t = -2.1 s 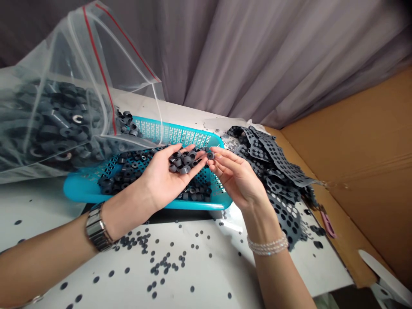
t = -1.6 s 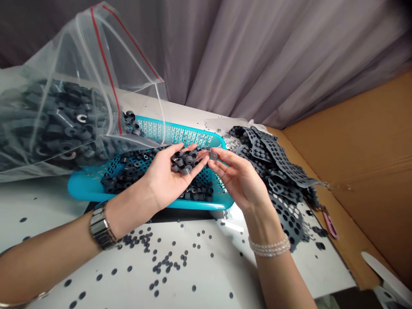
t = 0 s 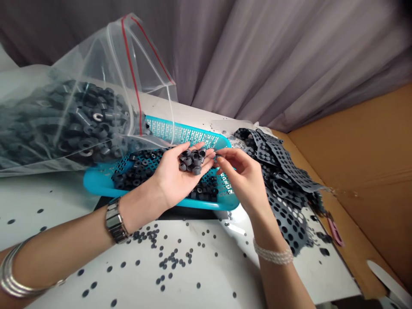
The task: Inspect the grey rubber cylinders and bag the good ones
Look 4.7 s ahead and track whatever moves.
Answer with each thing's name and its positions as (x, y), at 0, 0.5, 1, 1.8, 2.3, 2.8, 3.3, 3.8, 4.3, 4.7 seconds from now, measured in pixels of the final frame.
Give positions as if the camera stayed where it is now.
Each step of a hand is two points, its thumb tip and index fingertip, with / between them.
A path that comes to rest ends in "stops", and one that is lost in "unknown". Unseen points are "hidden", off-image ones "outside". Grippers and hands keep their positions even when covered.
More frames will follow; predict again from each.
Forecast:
handful of grey rubber cylinders: (192, 161) (190, 161) (190, 160) (196, 164) (200, 164) (202, 170) (202, 171) (203, 173) stops
left hand: (191, 145)/(202, 142) (189, 143)/(199, 140) (187, 141)/(198, 139) (197, 147)/(207, 143) (200, 148)/(212, 146) (214, 161)/(221, 148) (215, 162)/(227, 152) (217, 163)/(224, 151) (216, 168)/(225, 152) (213, 170)/(229, 154)
right hand: (220, 158)/(218, 155) (203, 164)/(212, 171) (202, 172)/(201, 169) (210, 171)/(202, 164) (245, 154)/(237, 153) (225, 159)/(217, 157) (228, 158)/(222, 159) (224, 158)/(218, 166) (254, 151)/(248, 158) (225, 158)/(219, 168)

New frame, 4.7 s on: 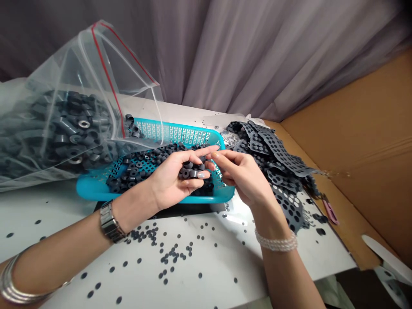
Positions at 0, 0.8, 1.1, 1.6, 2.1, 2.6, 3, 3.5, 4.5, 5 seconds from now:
handful of grey rubber cylinders: (192, 171) (192, 168) (189, 167) (190, 167) (190, 169) (186, 165) (182, 164) (182, 163) (182, 163) (187, 165)
grey rubber cylinder: hidden hidden hidden (198, 179) (199, 180) (196, 174) (193, 170) (218, 151) hidden hidden
left hand: (203, 164)/(219, 148) (203, 157)/(206, 154) (196, 153)/(208, 149) (192, 150)/(205, 147) (193, 151)/(208, 147) (185, 150)/(199, 146) (180, 149)/(191, 144) (181, 150)/(192, 145) (179, 143)/(179, 144) (182, 147)/(195, 141)
right hand: (213, 152)/(210, 163) (210, 157)/(208, 156) (238, 145)/(228, 151) (221, 151)/(213, 145) (207, 159)/(204, 156) (224, 146)/(218, 151) (196, 166)/(192, 163) (221, 149)/(229, 161) (151, 37)/(112, 74) (202, 160)/(196, 152)

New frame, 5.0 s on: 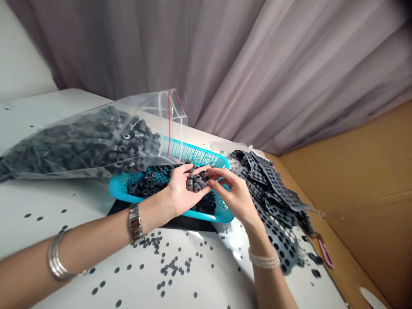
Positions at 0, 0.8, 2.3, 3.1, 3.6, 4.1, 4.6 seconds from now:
grey rubber cylinder: hidden (213, 179) (233, 175) hidden hidden hidden hidden
grey rubber cylinder: hidden hidden hidden (208, 182) (216, 180) (217, 177) (240, 174)
left hand: (195, 166)/(206, 162) (197, 165)/(211, 164) (200, 166)/(214, 167) (198, 165)/(213, 163) (214, 178)/(222, 168) (215, 175)/(219, 165) (215, 177)/(218, 169)
right hand: (211, 180)/(206, 172) (218, 182)/(215, 175) (237, 173)/(231, 182) (211, 185)/(211, 183) (217, 184)/(217, 178) (225, 178)/(220, 175) (244, 172)/(248, 187)

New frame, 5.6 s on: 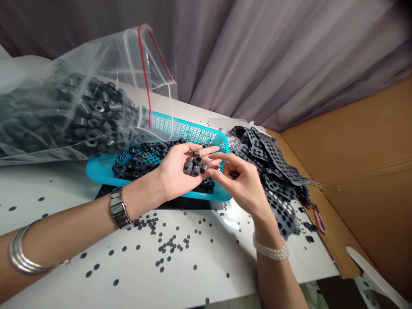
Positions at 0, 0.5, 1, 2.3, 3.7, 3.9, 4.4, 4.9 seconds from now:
grey rubber cylinder: (204, 167) (211, 161) (239, 154) hidden hidden hidden hidden hidden
grey rubber cylinder: hidden hidden hidden hidden hidden hidden (202, 160) (212, 158)
left hand: (204, 148)/(218, 146) (201, 147)/(213, 145) (199, 146)/(213, 145) (207, 149)/(205, 147) (197, 143)/(218, 150) (195, 141)/(218, 148) (196, 141)/(216, 145) (205, 146)/(216, 145)
right hand: (209, 169)/(209, 161) (215, 160)/(213, 162) (244, 149)/(242, 159) (206, 165)/(202, 165) (249, 150)/(245, 156) (246, 150)/(250, 160) (212, 156)/(206, 150) (214, 161)/(212, 158)

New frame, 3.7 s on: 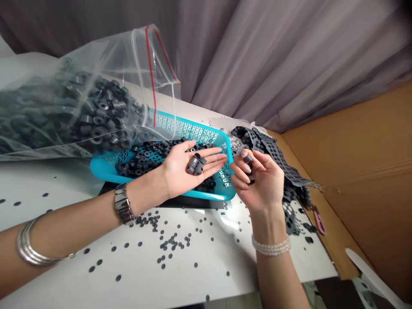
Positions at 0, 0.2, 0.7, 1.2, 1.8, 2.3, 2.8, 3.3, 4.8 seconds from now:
grey rubber cylinder: hidden hidden (203, 159) (214, 157) (235, 149) hidden hidden hidden hidden
left hand: (199, 142)/(220, 149) (198, 140)/(220, 148) (198, 140)/(218, 145) (207, 146)/(218, 145) (209, 149)/(217, 148) (203, 148)/(214, 145) (196, 139)/(207, 136) (198, 146)/(212, 147) (198, 142)/(211, 143)
right hand: (251, 150)/(247, 156) (247, 150)/(252, 160) (214, 155)/(208, 149) (216, 161)/(214, 158) (242, 147)/(242, 157) (249, 135)/(246, 135) (241, 79)/(210, 84) (207, 156)/(197, 153) (227, 146)/(219, 140)

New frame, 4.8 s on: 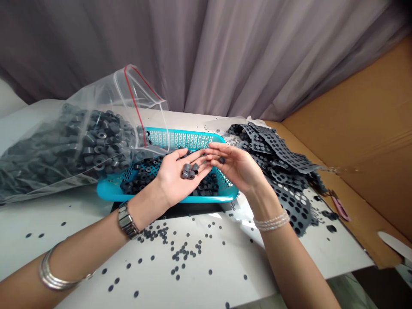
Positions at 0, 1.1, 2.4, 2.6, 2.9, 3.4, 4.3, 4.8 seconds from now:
grey rubber cylinder: hidden hidden (193, 168) (208, 151) (212, 149) (221, 151) hidden hidden
grey rubber cylinder: hidden hidden hidden hidden hidden hidden (190, 172) (198, 163)
left hand: (192, 150)/(206, 147) (204, 154)/(211, 141) (191, 149)/(205, 147) (190, 150)/(204, 147) (191, 150)/(205, 148) (192, 151)/(205, 149) (188, 150)/(200, 147) (189, 150)/(204, 145)
right hand: (221, 147)/(212, 144) (215, 159)/(212, 149) (197, 169)/(195, 168) (210, 148)/(217, 159) (214, 145)/(225, 156) (223, 151)/(223, 149) (192, 172)/(193, 176) (201, 161)/(209, 170)

